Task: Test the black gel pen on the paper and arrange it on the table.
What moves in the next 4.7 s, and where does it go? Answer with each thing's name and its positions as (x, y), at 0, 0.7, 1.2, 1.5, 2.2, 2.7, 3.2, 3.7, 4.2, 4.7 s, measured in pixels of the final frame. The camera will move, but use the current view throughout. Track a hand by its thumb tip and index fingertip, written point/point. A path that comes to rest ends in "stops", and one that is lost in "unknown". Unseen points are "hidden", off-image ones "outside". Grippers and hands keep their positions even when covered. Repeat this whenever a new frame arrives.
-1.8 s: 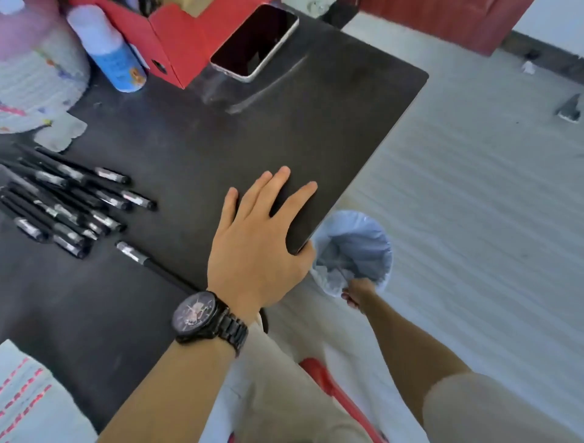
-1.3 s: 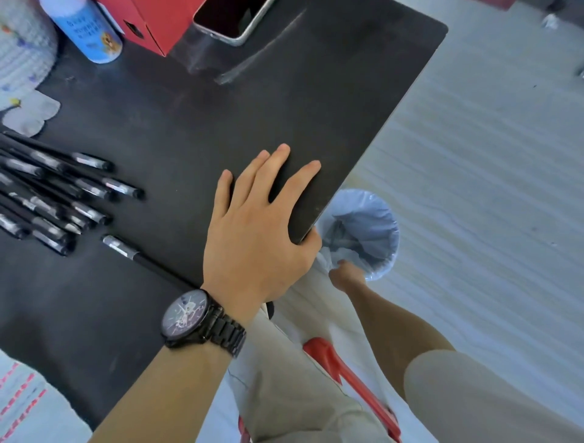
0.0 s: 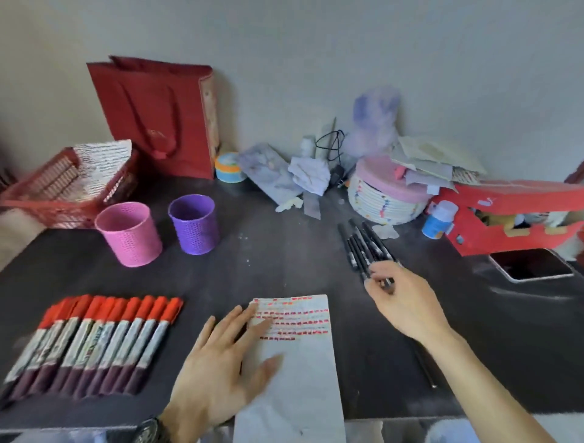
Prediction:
black gel pen: hidden hidden (278, 311) (320, 343) (364, 363) (347, 305) (343, 312) stops
clear pen cap: hidden hidden (255, 354) (286, 364) (272, 383) (283, 315) stops
left hand: (277, 360)/(272, 323) (277, 356)/(259, 305) (274, 357)/(262, 313) (287, 366)/(291, 335) (304, 390)/(257, 397) (316, 345)/(283, 317) (317, 347)/(279, 310) stops
right hand: (369, 283)/(367, 272) (346, 256)/(352, 262) (265, 348)/(266, 348) (290, 370)/(296, 362) (342, 348)/(336, 369) (316, 288)/(319, 309) (317, 294)/(319, 319) (313, 302)/(318, 322) stops

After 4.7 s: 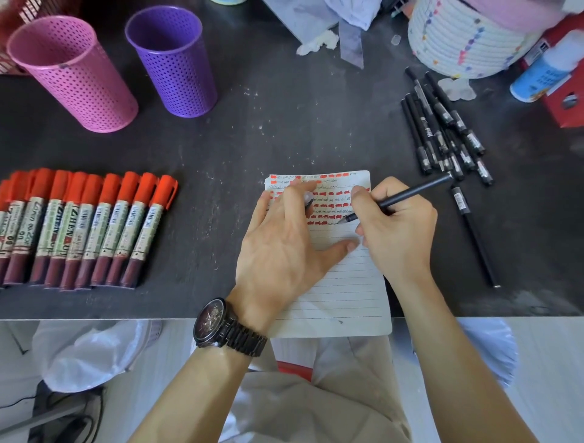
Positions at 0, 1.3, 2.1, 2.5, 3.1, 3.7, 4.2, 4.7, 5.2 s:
black gel pen: (395, 198) (421, 211) (410, 212) (385, 216) (390, 217) (437, 237) (506, 232) (497, 236) (489, 232)
clear pen cap: (308, 198) (321, 210) (327, 219) (331, 219) (343, 219) (416, 206) (502, 205) (499, 205) (489, 200)
left hand: (356, 239)/(306, 198) (316, 211)/(320, 185) (329, 222)/(323, 213) (331, 226)/(329, 214) (332, 228)/(338, 218) (336, 221)/(316, 191) (330, 214)/(315, 201) (328, 214)/(316, 207) (326, 216)/(315, 208)
right hand: (359, 188)/(366, 214) (407, 190)/(399, 209) (396, 189)/(387, 211) (393, 203)/(384, 215) (386, 204)/(375, 216) (445, 236)/(435, 246) (521, 247)/(513, 249) (492, 235)/(489, 231) (476, 225)/(480, 226)

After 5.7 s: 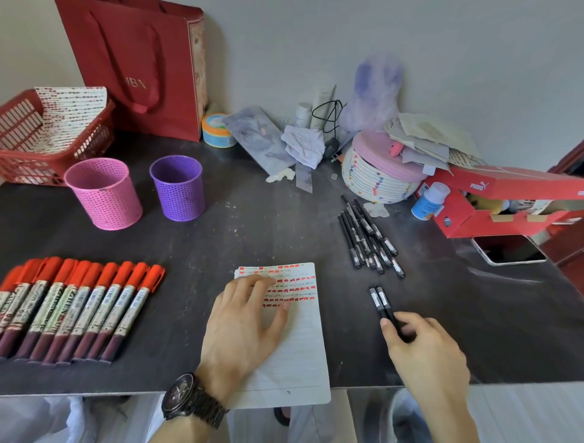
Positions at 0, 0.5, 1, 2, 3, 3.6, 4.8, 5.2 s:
black gel pen: hidden hidden hidden (317, 302) (341, 283) (335, 288) stops
clear pen cap: hidden hidden hidden (282, 307) (271, 284) stops
left hand: (285, 304)/(273, 286) (302, 320)/(278, 279) (301, 318)/(278, 280) (281, 306)/(284, 306) (302, 324)/(269, 278) (305, 323)/(269, 280) stops
right hand: (387, 318)/(395, 315) (349, 249)/(353, 248) (347, 241)/(355, 250) (308, 296)/(300, 298) (314, 274)/(309, 279) (305, 275)/(311, 291) (304, 281)/(311, 297) (306, 282)/(312, 297)

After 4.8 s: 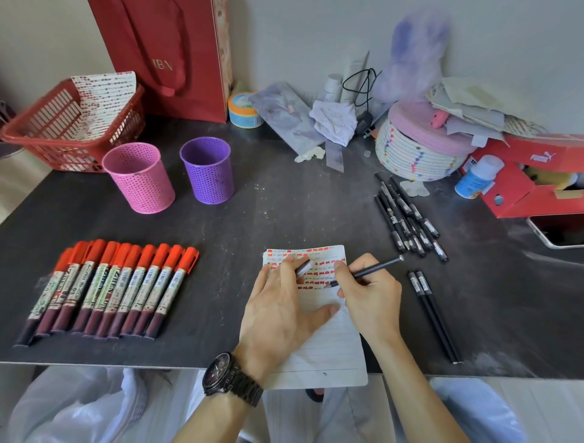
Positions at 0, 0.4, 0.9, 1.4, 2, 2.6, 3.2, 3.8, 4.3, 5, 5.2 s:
black gel pen: (365, 271) (366, 271) (367, 272) (385, 270) (381, 271) (362, 271) (356, 273) (355, 275) (395, 273) (465, 306) (461, 305)
clear pen cap: (303, 268) (304, 268) (304, 268) (309, 272) (320, 277) (323, 281) (318, 287) (323, 286) (350, 272) (448, 277) (441, 278)
left hand: (339, 303)/(299, 265) (339, 304)/(300, 264) (339, 305)/(301, 264) (319, 283)/(307, 264) (313, 284)/(312, 276) (316, 285)/(317, 278) (317, 288)/(316, 282) (316, 291)/(318, 280) (325, 293)/(314, 266) (326, 296)/(316, 273) (326, 296)/(316, 274)
right hand: (338, 264)/(345, 281) (339, 265)/(346, 281) (341, 265)/(349, 281) (365, 248)/(361, 270) (372, 256)/(365, 270) (359, 253)/(355, 275) (342, 257)/(346, 280) (334, 261)/(342, 286) (369, 262)/(368, 272) (455, 307)/(460, 300) (461, 314)/(461, 306)

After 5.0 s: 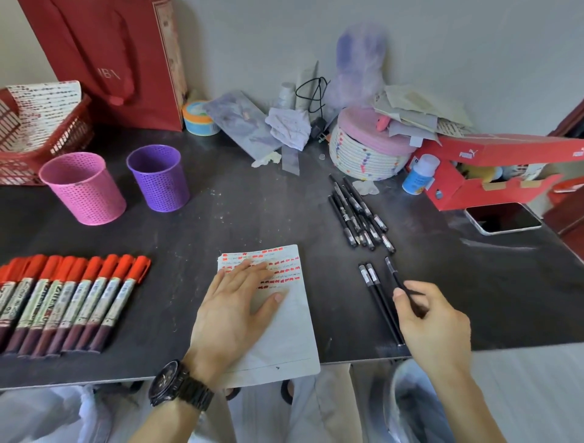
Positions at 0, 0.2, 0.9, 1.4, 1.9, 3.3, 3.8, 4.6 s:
black gel pen: (403, 290) (400, 291) (384, 300) (376, 304) stops
clear-barreled gel pen: hidden hidden hidden hidden hidden (255, 254) (293, 273) (339, 257)
lined paper with red marks: (266, 316) (266, 316) (266, 316) (266, 316) (266, 316) (266, 316) (266, 316) (255, 290)
clear pen cap: (391, 266) (386, 268) (378, 274) stops
left hand: (279, 293)/(271, 272) (279, 294)/(271, 273) (278, 293)/(270, 272) (278, 294)/(272, 270) (278, 297)/(273, 274) (258, 277)/(261, 276) (265, 289)/(270, 292) (259, 286)/(253, 293)
right hand: (399, 293)/(404, 286) (405, 299)/(405, 292) (393, 307)/(390, 304) (385, 278)/(385, 278) (352, 220)/(363, 217) (279, 286)/(285, 281) (281, 275)/(278, 286) (324, 246)/(313, 244)

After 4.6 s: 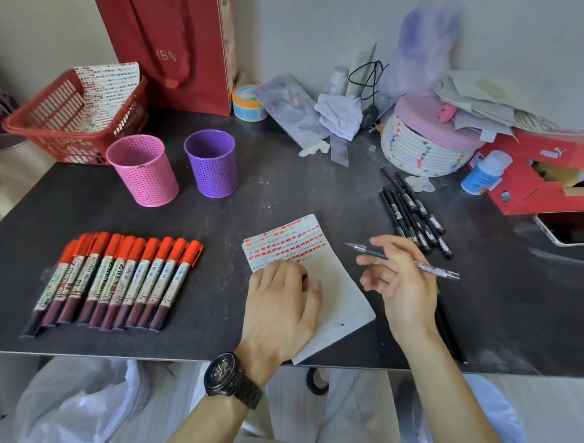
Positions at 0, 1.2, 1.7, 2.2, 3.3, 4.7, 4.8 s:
clear-barreled gel pen: (403, 261) (370, 281) (367, 281) (368, 281) (370, 281) (377, 285) (375, 285)
lined paper with red marks: (306, 285) (308, 319) stops
left hand: (312, 282)/(304, 289) (340, 312)/(296, 272) (340, 312)/(296, 278) (339, 313)/(297, 287) (339, 314)/(298, 278) (317, 287)/(311, 278) (318, 288)/(313, 280)
right hand: (386, 247)/(374, 245) (341, 272)/(350, 294) (339, 274)/(347, 294) (341, 274)/(348, 295) (343, 273)/(351, 295) (375, 263)/(365, 291) (371, 264)/(363, 292)

